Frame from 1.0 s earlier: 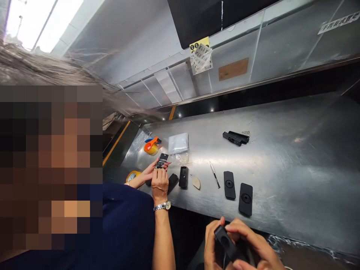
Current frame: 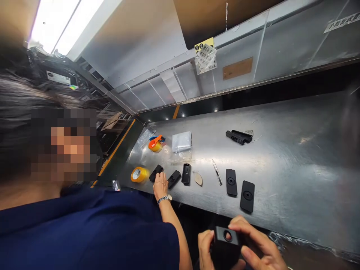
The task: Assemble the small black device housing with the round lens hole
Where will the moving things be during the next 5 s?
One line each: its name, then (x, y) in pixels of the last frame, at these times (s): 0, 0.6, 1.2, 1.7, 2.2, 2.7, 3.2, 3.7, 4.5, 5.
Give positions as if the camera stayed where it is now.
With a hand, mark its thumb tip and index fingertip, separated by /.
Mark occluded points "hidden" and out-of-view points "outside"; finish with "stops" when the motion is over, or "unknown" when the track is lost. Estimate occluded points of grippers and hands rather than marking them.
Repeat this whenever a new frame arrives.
black device housing with round lens hole: (227, 246) (226, 251) (225, 250) (227, 251) (230, 253) (234, 264) (237, 267) (236, 261) (231, 257) (229, 253)
right hand: (244, 247)/(232, 231) (244, 256)/(233, 232) (245, 255)/(232, 231) (247, 260)/(229, 238) (247, 264)/(229, 235) outside/(233, 253) outside/(239, 260) outside/(238, 255) outside/(232, 248) (247, 269)/(239, 251)

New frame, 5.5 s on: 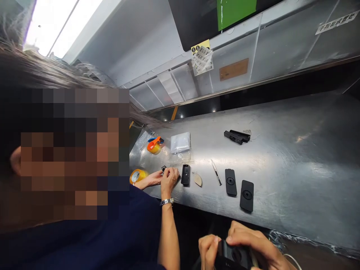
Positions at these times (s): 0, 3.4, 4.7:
black device housing with round lens hole: (233, 256) (220, 224) (222, 224)
right hand: outside/(233, 242) (224, 225)/(219, 215) (223, 227)/(217, 214)

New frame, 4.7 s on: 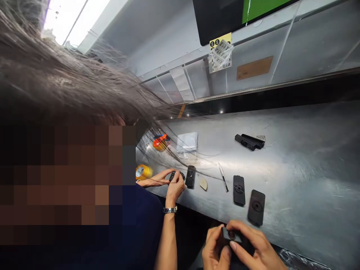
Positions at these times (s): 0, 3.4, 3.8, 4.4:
black device housing with round lens hole: (232, 239) (232, 252) (235, 262) outside
right hand: (233, 243)/(226, 228) (243, 262)/(236, 247) outside/(239, 254) (245, 258)/(253, 268)

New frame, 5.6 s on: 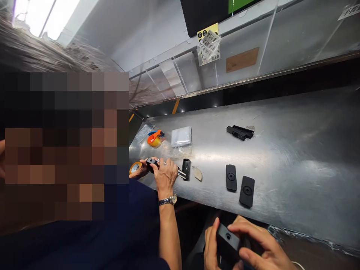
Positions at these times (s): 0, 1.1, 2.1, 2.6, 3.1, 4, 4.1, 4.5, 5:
black device housing with round lens hole: (228, 242) (237, 249) (241, 256) (240, 258) (240, 261) (239, 267) (239, 269) outside outside
left hand: (240, 255)/(216, 221) (240, 265)/(219, 220) (215, 173)/(217, 173) (165, 163)/(175, 164) (175, 169)/(178, 166) outside/(226, 228) outside/(225, 229) outside/(228, 233) outside/(230, 237)
right hand: (242, 251)/(230, 231) (231, 230)/(229, 233) (235, 233)/(231, 237) (237, 241)/(234, 243) (236, 244)/(235, 245) (235, 250)/(235, 251) (235, 254)/(236, 253) (237, 256)/(239, 256) (239, 255)/(240, 259)

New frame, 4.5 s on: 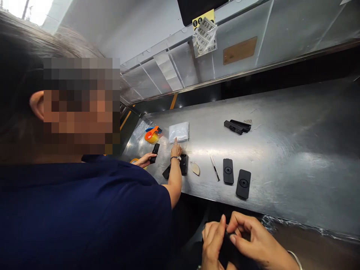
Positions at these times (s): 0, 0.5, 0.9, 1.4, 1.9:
black device housing with round lens hole: (232, 250) (232, 251) (228, 239) (223, 241) (221, 243)
left hand: (227, 258)/(222, 217) (232, 263)/(224, 221) (239, 265)/(228, 220) (235, 234)/(221, 196) (231, 257)/(221, 224)
right hand: (229, 235)/(231, 236) (231, 234)/(232, 238) (229, 220)/(225, 226) (235, 233)/(225, 223) (237, 240)/(224, 231)

